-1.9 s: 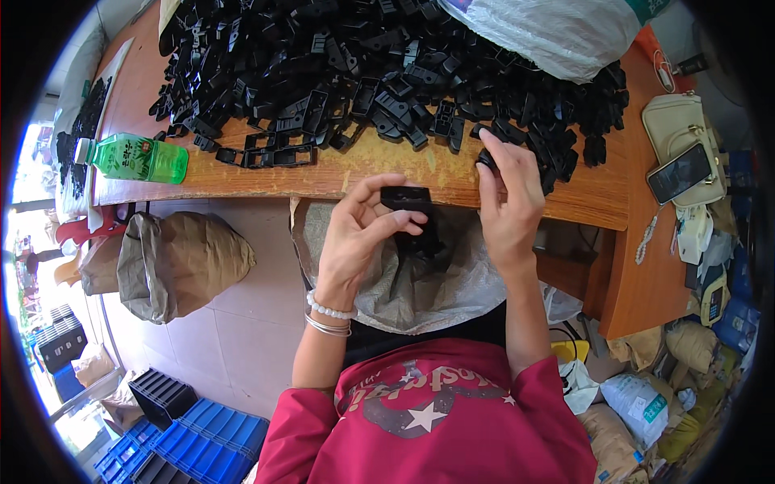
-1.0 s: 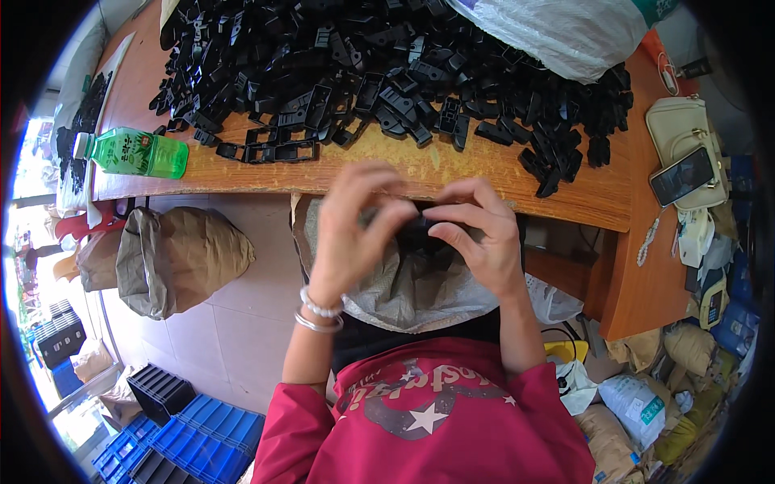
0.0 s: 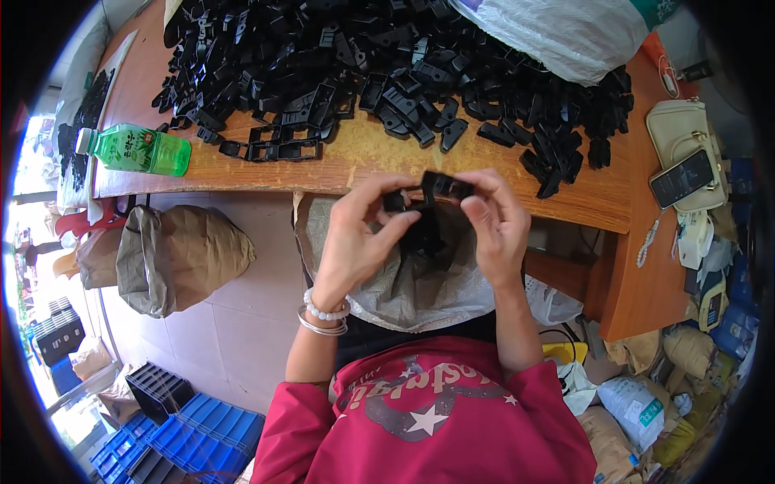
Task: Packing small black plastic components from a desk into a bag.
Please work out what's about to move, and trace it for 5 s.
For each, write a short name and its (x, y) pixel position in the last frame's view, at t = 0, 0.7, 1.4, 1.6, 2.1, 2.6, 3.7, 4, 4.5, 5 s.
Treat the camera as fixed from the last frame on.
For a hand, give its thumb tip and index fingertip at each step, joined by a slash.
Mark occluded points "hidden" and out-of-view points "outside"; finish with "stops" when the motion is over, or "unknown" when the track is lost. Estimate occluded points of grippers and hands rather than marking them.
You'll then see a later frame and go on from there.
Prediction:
black plastic housing: hidden hidden (381, 159) (376, 186) (383, 191) (396, 216) (445, 243) hidden hidden hidden
black plastic insert: (453, 134) (453, 134) (457, 139) (464, 144) (456, 212) (444, 221) hidden hidden hidden hidden
black plastic housing: hidden hidden hidden hidden hidden hidden hidden hidden (385, 164) (430, 212)
black plastic insert: (495, 134) (495, 134) (495, 134) (495, 134) (495, 134) (495, 134) (495, 134) (493, 133) (476, 167) (455, 209)
left hand: (407, 217)/(404, 183) (406, 177)/(396, 152) (387, 173)/(374, 161) (388, 196)/(380, 170) (392, 213)/(389, 183) (402, 234)/(399, 213) (419, 179)/(421, 140) (391, 123)/(402, 104) (383, 163)/(395, 151) (425, 224)/(428, 197)
right hand: (460, 194)/(456, 177) (446, 213)/(445, 194) (458, 163)/(467, 155) (467, 162)/(468, 147) (438, 197)/(428, 190) (428, 222)/(423, 212) (451, 220)/(452, 198) (492, 146)/(502, 127) (477, 166)/(484, 138) (463, 223)/(462, 198)

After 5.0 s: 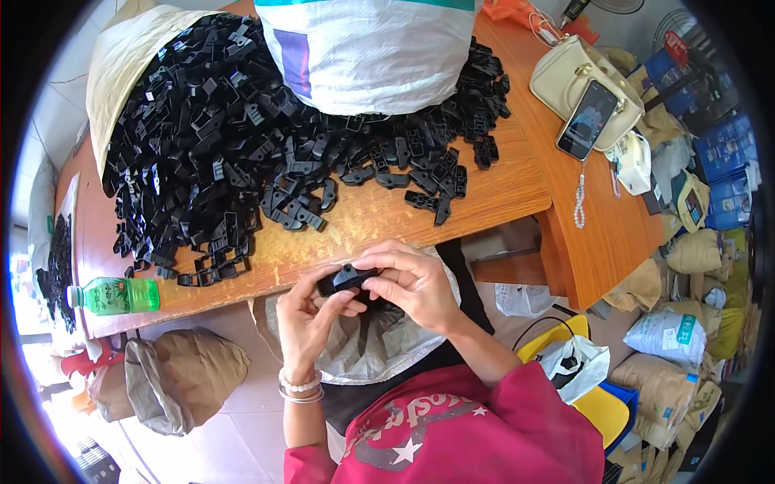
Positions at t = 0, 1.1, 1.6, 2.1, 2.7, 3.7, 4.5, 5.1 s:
black plastic housing: hidden (308, 219) (312, 246) (322, 258) (334, 275) hidden hidden hidden
black plastic insert: (392, 180) (392, 180) (391, 197) (373, 213) (343, 266) hidden hidden hidden
black plastic housing: hidden hidden hidden hidden hidden hidden (271, 233) (344, 272)
black plastic insert: hidden hidden hidden hidden (405, 201) (405, 201) (395, 213) (358, 269)
left hand: (344, 293)/(339, 270) (290, 238)/(283, 210) (316, 252)/(299, 249) (327, 270)/(314, 252) (350, 290)/(338, 268) (331, 259)/(323, 240) (288, 235)/(284, 235) (349, 287)/(343, 260)
right hand: (367, 282)/(357, 263) (382, 274)/(380, 263) (402, 211)/(406, 191) (371, 229)/(381, 207) (350, 277)/(349, 255) (368, 293)/(367, 269) (391, 221)/(385, 195) (364, 277)/(354, 262)

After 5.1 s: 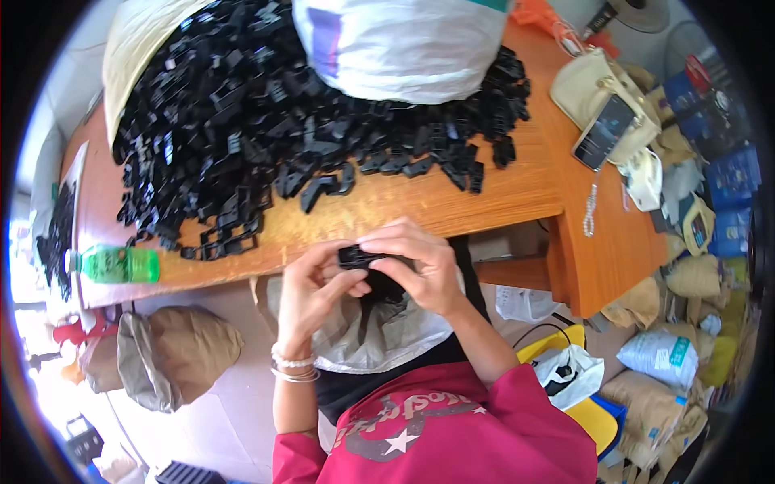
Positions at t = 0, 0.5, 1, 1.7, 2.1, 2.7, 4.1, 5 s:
black plastic housing: hidden hidden hidden (326, 205) (312, 220) (310, 229) (343, 260) hidden
black plastic insert: (418, 168) (418, 168) (418, 168) (396, 170) (395, 191) (397, 203) (361, 258) hidden
left hand: (356, 273)/(351, 245) (346, 273)/(343, 244) (328, 212)/(295, 175) (333, 208)/(323, 196) (323, 217)/(317, 202) (321, 234)/(313, 216) (356, 275)/(354, 259) (343, 250)/(330, 228)
right hand: (372, 264)/(364, 248) (362, 265)/(355, 242) (357, 276)/(355, 265) (395, 197)/(385, 168) (389, 204)/(393, 185) (387, 218)/(397, 187) (363, 271)/(360, 243) (370, 264)/(366, 256)

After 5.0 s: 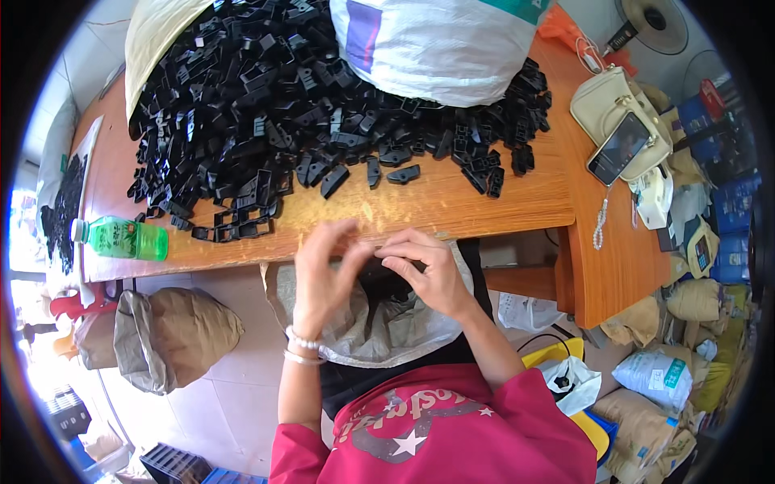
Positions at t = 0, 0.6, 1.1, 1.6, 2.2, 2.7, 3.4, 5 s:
black plastic housing: (334, 180) (331, 222) (353, 240) (348, 245) hidden hidden hidden hidden
black plastic insert: (403, 174) (402, 187) (364, 237) (361, 242) hidden hidden hidden hidden
black plastic housing: hidden hidden hidden hidden hidden (332, 162) (333, 238) hidden
black plastic insert: (373, 172) (373, 172) (373, 172) (373, 172) (373, 172) (380, 187) (355, 225) hidden
left hand: (362, 242)/(350, 218) (318, 215)/(327, 204) (356, 255)/(354, 237) (351, 255)/(350, 231) (355, 223)/(352, 197) (328, 173)/(324, 158) (343, 242)/(339, 222) (333, 190)/(332, 171)
right hand: (388, 258)/(384, 249) (398, 204)/(409, 190) (370, 249)/(374, 237) (369, 256)/(369, 243) (387, 247)/(382, 236) (391, 193)/(387, 174) (364, 235)/(366, 225) (400, 176)/(398, 160)

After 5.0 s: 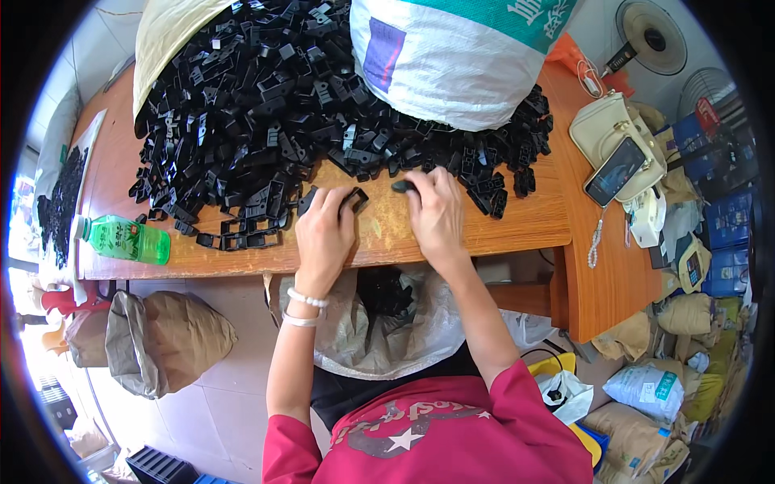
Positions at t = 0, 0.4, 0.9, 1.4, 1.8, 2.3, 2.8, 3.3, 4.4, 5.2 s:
black plastic housing: (354, 200) (360, 231) (379, 249) (385, 251) hidden hidden hidden hidden hidden hidden
black plastic insert: (403, 185) (412, 224) (395, 245) (394, 248) hidden hidden hidden hidden hidden hidden
black plastic housing: (308, 200) (308, 200) (308, 200) (308, 200) (308, 200) (326, 205) (384, 248) (396, 268) hidden hidden
black plastic insert: hidden hidden hidden hidden hidden (482, 213) (449, 231) (408, 266) hidden hidden
black plastic housing: hidden hidden hidden hidden hidden hidden hidden hidden (358, 185) (395, 257)
black plastic insert: hidden hidden hidden hidden hidden (459, 201) (459, 201) (459, 201) (454, 214) (410, 256)
left hand: (345, 203)/(345, 185) (347, 231)/(358, 212) (380, 261)/(378, 238) (384, 264)/(383, 236) (364, 249)/(349, 220) (314, 213)/(312, 195) (386, 265)/(385, 231) (403, 278)/(403, 255) (370, 189)/(353, 178) (397, 271)/(396, 248)
right hand: (410, 194)/(409, 177) (403, 236)/(419, 229) (401, 254)/(403, 243) (400, 263)/(402, 239) (408, 276)/(405, 260) (477, 212)/(483, 196) (451, 244)/(454, 223) (420, 274)/(415, 260) (455, 221)/(460, 207) (418, 265)/(418, 254)

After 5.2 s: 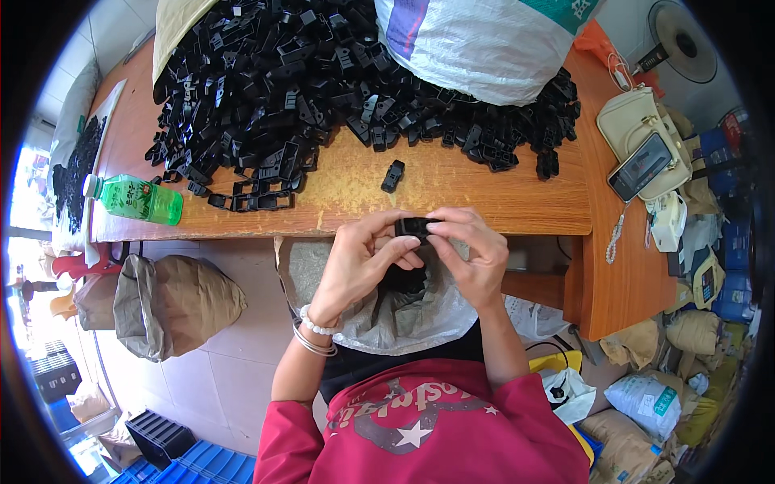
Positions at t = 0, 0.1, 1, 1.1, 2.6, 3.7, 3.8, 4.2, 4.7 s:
black plastic insert: hidden hidden hidden hidden (481, 172) (405, 252) (402, 250) hidden hidden
black plastic housing: hidden hidden hidden hidden hidden (339, 189) (339, 189) (328, 178) (340, 220)
black plastic insert: (392, 175) (392, 175) (392, 175) (392, 175) (392, 175) (392, 175) (392, 175) (383, 214) (403, 216)
left hand: (409, 242)/(410, 219) (408, 240)/(408, 218) (393, 88)/(387, 66) (414, 97)/(398, 70) (354, 139)/(354, 118) (401, 266)/(400, 232) (393, 258)/(387, 223) (332, 183)/(323, 172) (360, 224)/(344, 201)
right hand: (431, 238)/(431, 226) (425, 243)/(423, 231) (480, 126)/(510, 106) (462, 127)/(497, 109) (475, 198)/(474, 170) (410, 259)/(409, 233) (407, 262)/(405, 240) (398, 220)/(387, 205) (413, 230)/(413, 216)

